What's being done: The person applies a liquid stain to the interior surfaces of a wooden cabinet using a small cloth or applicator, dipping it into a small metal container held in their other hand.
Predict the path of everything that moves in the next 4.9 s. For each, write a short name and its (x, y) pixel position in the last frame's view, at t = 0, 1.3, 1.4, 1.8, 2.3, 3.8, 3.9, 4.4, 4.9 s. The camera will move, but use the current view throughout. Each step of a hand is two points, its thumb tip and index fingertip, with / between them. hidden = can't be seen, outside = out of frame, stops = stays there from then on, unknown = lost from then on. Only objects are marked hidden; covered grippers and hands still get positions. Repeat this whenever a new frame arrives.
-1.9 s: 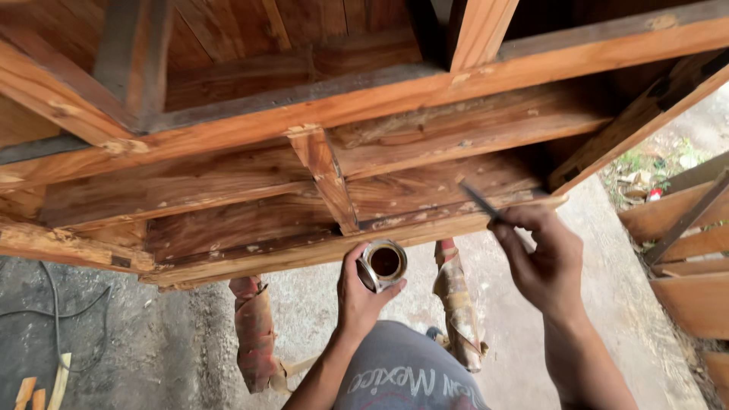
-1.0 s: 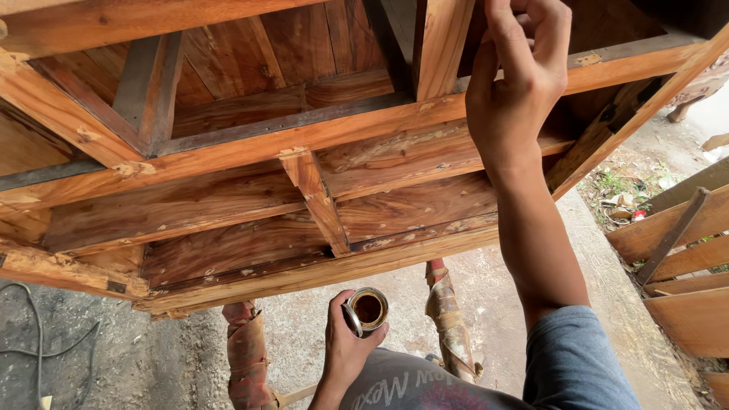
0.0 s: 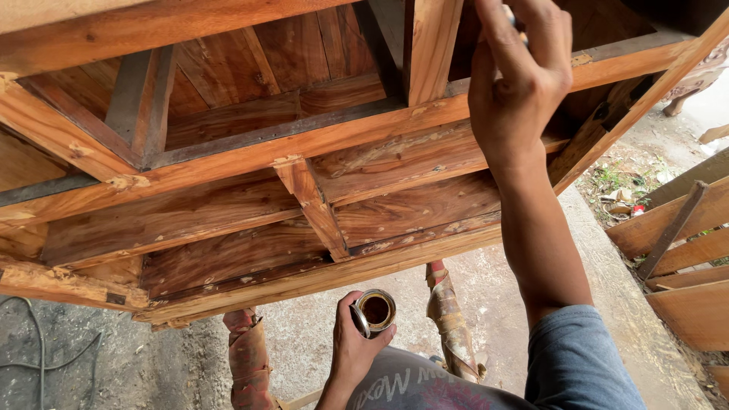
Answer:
small metal can with open lid: (374, 312) (375, 310) (374, 310) (378, 310) (377, 310) (386, 305) (388, 298) (362, 292) (355, 290)
small knife with dark handle: (510, 17) (506, 4) (506, 3) (508, 7) (511, 12) (411, 14) (404, 29) outside (278, 9)
left hand: (393, 326)/(360, 292) (394, 326)/(361, 293) (395, 325)/(362, 292) (396, 326)/(362, 291) (397, 324)/(363, 291) (405, 321)/(366, 284) (408, 314)/(370, 280) (384, 304)/(345, 276) (379, 302)/(338, 274)
right hand: (497, 36)/outside (495, 30)/outside (497, 29)/outside (494, 21)/outside (492, 35)/outside (463, 54)/(423, 20) (450, 72)/(409, 41) (318, 32)/(256, 5) (332, 47)/(247, 12)

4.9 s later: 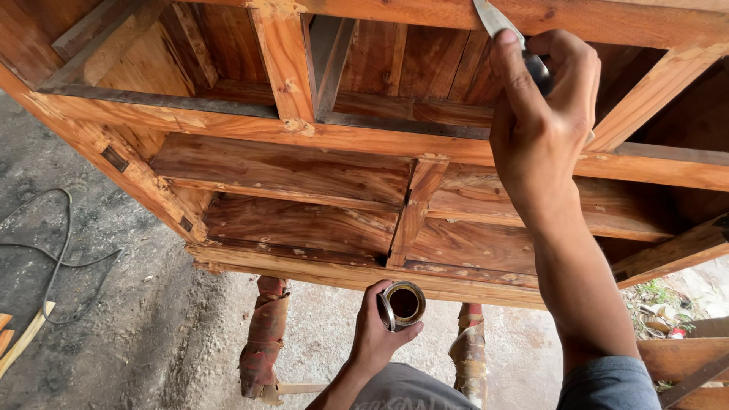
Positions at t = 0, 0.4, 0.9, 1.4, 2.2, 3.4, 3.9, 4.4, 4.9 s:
small knife with dark handle: (516, 44) (512, 27) (450, 42) (475, 24) (448, 27) (454, 24) (441, 26) (488, 22) (551, 1)
right hand: (531, 89)/(502, 38) (518, 82)/(499, 37) (481, 88)/(446, 42) (486, 73)/(456, 26) (474, 85)/(440, 31) (464, 62)/(441, 13) (462, 98)/(442, 40) (514, 82)/(482, 30) (544, 66)/outside

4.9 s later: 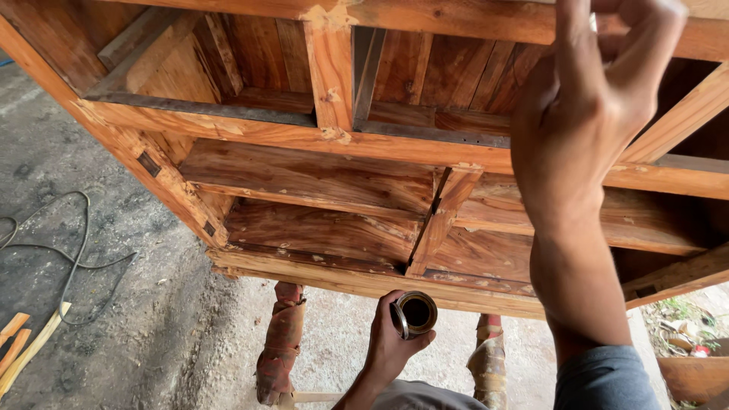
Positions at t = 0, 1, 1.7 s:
small metal can with open lid: (415, 313) (410, 296) (437, 311)
small knife with dark handle: (591, 23) (423, 295) (500, 339)
left hand: (436, 333)/(403, 292) (429, 315)/(390, 278) (452, 331)/(419, 290)
right hand: (579, 83)/outside (444, 313)/(420, 299) (520, 360)/(504, 341)

